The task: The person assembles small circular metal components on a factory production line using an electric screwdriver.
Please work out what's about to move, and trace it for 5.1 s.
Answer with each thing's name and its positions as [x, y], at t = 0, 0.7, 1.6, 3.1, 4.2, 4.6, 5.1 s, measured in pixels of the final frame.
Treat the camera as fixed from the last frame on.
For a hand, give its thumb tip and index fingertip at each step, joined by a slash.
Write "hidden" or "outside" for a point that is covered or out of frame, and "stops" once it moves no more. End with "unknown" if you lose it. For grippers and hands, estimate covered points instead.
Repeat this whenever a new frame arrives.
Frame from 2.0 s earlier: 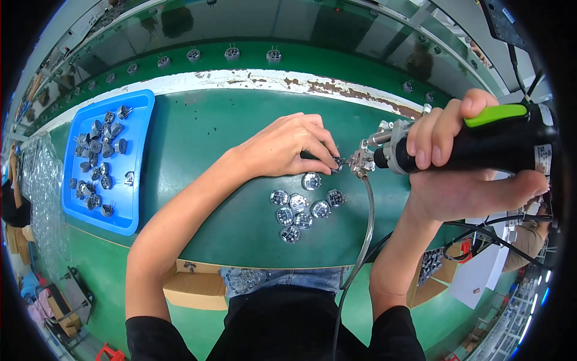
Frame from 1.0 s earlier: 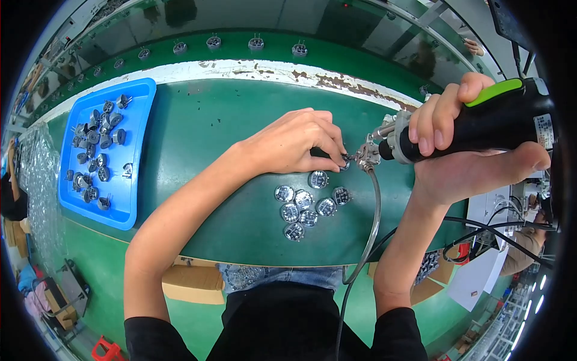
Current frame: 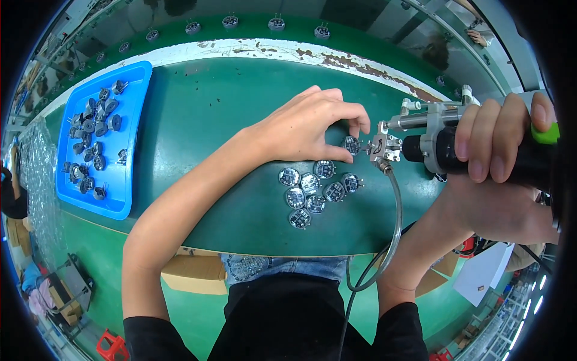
black and green electric screwdriver: [487, 152] [466, 133] [456, 91] [496, 141] [474, 124] [472, 121] [494, 154]
small round metal component: [352, 145] [352, 147] [353, 147] [340, 169] stops
small round metal component: hidden hidden hidden [357, 119] [352, 144] [349, 142] [350, 147]
left hand: [344, 162]/[359, 132] [344, 162]/[364, 127] [344, 161]/[372, 99] [338, 127]/[343, 122] [338, 156]/[342, 149] [340, 158]/[342, 151] [344, 157]/[360, 122]

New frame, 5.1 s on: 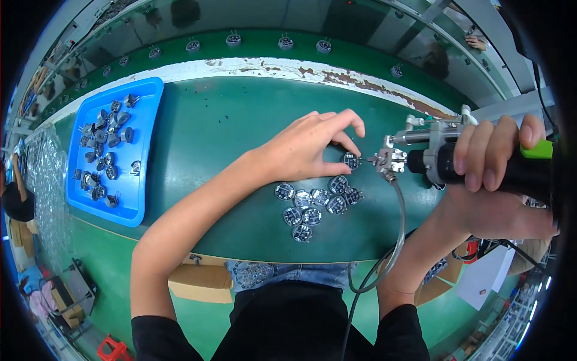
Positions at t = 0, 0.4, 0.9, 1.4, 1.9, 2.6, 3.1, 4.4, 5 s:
black and green electric screwdriver: [482, 162] [462, 149] [456, 143] [455, 110] [499, 171] [497, 156] [480, 157] [462, 134] [462, 126]
small round metal component: [350, 162] [353, 163] [353, 163] [352, 163] [286, 172] stops
left hand: [346, 169]/[360, 137] [344, 173]/[367, 133] [345, 173]/[368, 130] [346, 173]/[364, 128] [307, 154]/[334, 118] [336, 63]/[337, 59] [343, 169]/[348, 161] [346, 168]/[349, 160] [354, 169]/[355, 163]

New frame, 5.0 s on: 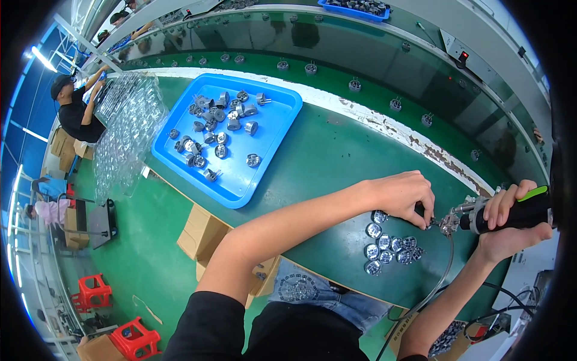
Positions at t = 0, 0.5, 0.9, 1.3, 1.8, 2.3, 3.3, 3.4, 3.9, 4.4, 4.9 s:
black and green electric screwdriver: [505, 214] [515, 241] [504, 220] [503, 221] [501, 220] [501, 219] [498, 218] [499, 216] [502, 201] [530, 247] [523, 224]
small round metal component: [430, 221] [426, 220] [424, 221] [426, 222] [427, 222] [427, 222] [427, 222] [427, 222] [428, 222] [410, 229] [410, 229]
left hand: [419, 229]/[421, 225] [418, 230]/[419, 221] [409, 229]/[430, 208] [411, 229]/[432, 210] [411, 228]/[429, 210] [411, 227]/[430, 210] [411, 226]/[430, 209] [411, 227]/[431, 209] [412, 230]/[434, 205] [403, 210]/[424, 192] [410, 118]/[410, 118]

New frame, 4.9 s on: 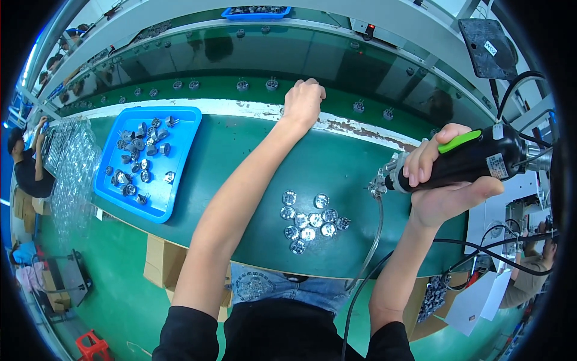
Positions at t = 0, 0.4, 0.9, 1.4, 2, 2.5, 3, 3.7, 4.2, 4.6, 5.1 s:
black and green electric screwdriver: [451, 162] [451, 166] [447, 174] [423, 173] [423, 171] [416, 159] [431, 168] [424, 173] [413, 162] stops
left hand: [319, 100]/[320, 100] [322, 98]/[331, 95] [336, 192]/[342, 190] [338, 199]/[344, 198] [338, 198]/[345, 197] [338, 199]/[345, 198] [336, 200]/[344, 197] [342, 204]/[348, 187] stops
right hand: [510, 196]/[442, 130] [508, 198]/[441, 134] [519, 224]/[459, 136] [508, 207]/[438, 133] [509, 207]/[441, 129] [510, 193]/[431, 122] [523, 213]/[449, 133] [517, 223]/[441, 136] [508, 206]/[424, 125] [505, 201]/[423, 124] [504, 202]/[423, 126]

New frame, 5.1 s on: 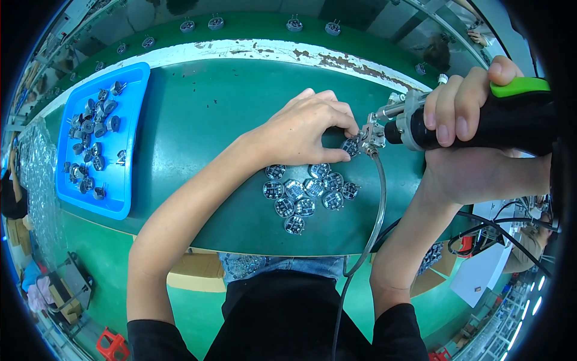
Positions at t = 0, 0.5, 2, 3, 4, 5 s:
black and green electric screwdriver: [463, 120] [460, 106] [500, 145] [468, 139] [457, 108] [453, 133]
small round metal component: [352, 147] [353, 147] [315, 159] stops
small round metal component: hidden hidden [353, 69] [350, 139] [349, 139] [342, 151]
left hand: [342, 159]/[343, 138] [344, 159]/[344, 139] [351, 84]/[352, 77] [336, 154]/[341, 147] [339, 159]/[340, 148] [335, 164]/[362, 128]

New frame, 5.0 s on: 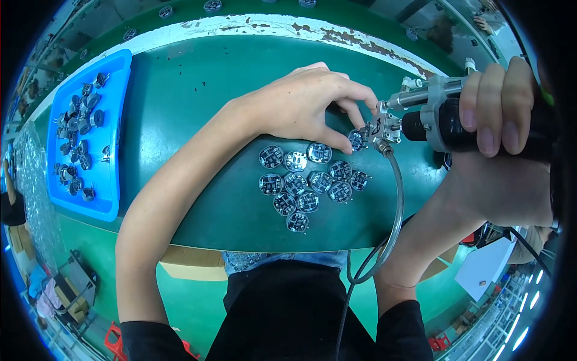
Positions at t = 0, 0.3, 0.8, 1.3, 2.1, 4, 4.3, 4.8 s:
black and green electric screwdriver: [482, 126] [477, 124] [472, 113] [513, 152] [530, 159] [488, 130] [488, 131] [485, 117]
small round metal component: [356, 140] [355, 139] [355, 139] [336, 144] [324, 141] stops
left hand: [342, 150]/[371, 111] [342, 149]/[370, 110] [342, 151]/[372, 104] [333, 142]/[371, 85] [352, 44]/[352, 34] unknown

